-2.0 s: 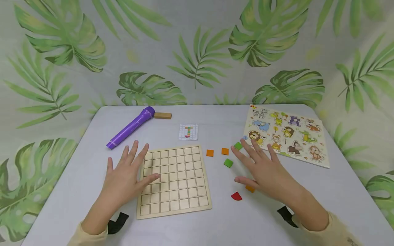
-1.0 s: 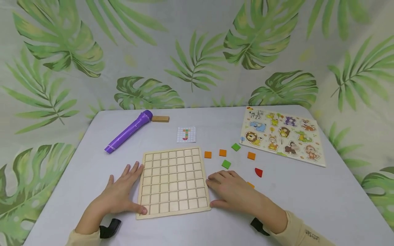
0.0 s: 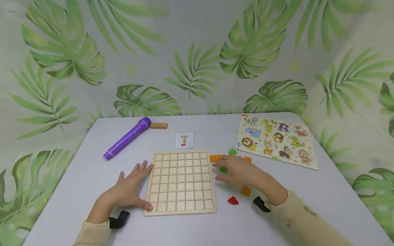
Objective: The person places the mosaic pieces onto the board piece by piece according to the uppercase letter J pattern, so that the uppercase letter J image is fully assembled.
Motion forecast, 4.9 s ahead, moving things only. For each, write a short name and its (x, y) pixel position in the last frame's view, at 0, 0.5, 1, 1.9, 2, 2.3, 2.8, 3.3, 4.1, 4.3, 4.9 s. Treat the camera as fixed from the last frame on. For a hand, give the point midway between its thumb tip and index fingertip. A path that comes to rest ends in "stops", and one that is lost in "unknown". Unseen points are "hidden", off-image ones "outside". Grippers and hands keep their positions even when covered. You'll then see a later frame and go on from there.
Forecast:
orange square tile: (213, 159) (213, 159) (213, 159) (199, 155) (192, 156) (180, 158) (174, 163) stops
right hand: (218, 172) (217, 160) (217, 159) (203, 155) (198, 156) (186, 158) (179, 161) (179, 162) (178, 163) (178, 163) (184, 160)

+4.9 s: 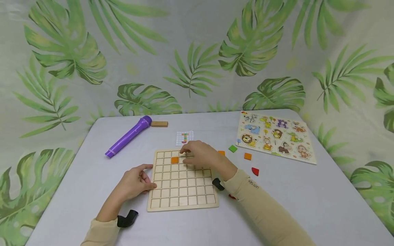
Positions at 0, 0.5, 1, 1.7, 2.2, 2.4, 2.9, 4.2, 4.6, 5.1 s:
green square tile: (233, 148) (233, 148) (233, 148) (233, 148) (233, 148) (233, 148) (232, 148) (205, 149) (195, 151) (184, 158)
right hand: (185, 157) (211, 149) (227, 151) (231, 153) (235, 150) (235, 150) (234, 149) (207, 150) (198, 152) (188, 158)

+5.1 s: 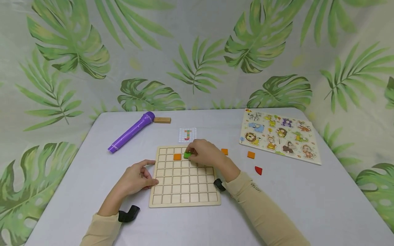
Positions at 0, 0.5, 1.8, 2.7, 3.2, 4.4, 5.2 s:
orange square tile: (225, 152) (225, 152) hidden (224, 152) (224, 152) (209, 150) (195, 155)
right hand: (191, 156) (189, 157) (204, 152) (225, 154) (226, 153) (211, 152) (197, 155)

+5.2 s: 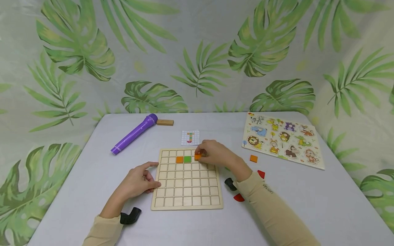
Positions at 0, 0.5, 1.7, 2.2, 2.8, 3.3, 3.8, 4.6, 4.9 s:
orange square tile: (254, 159) (254, 159) (254, 159) (254, 159) (254, 159) (254, 158) (253, 158) (230, 155) (217, 156)
right hand: (200, 157) (198, 159) (204, 158) (222, 159) (245, 157) (254, 160) (255, 159) (233, 156) (219, 157)

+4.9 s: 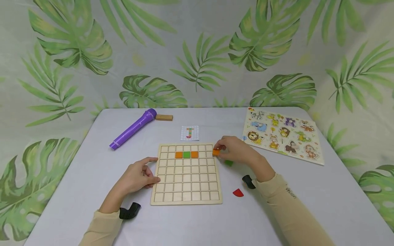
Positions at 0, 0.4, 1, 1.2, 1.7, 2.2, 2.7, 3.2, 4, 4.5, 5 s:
orange square tile: (217, 152) (198, 155) (187, 161) stops
right hand: (219, 153) (202, 155) (191, 161) (191, 161) (191, 162) (191, 161) (195, 160) (208, 156) (227, 160) (231, 162) (228, 161)

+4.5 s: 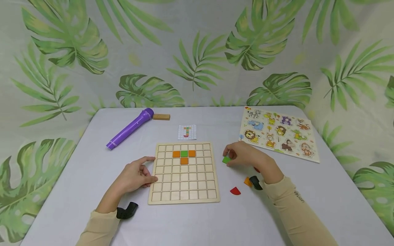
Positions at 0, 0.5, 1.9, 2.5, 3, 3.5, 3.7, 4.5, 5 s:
green square tile: (226, 160) (223, 158) (195, 163) (186, 168) stops
right hand: (228, 161) (225, 159) (198, 163) (190, 168) (187, 169) (187, 169) (187, 169) (207, 161) (224, 162)

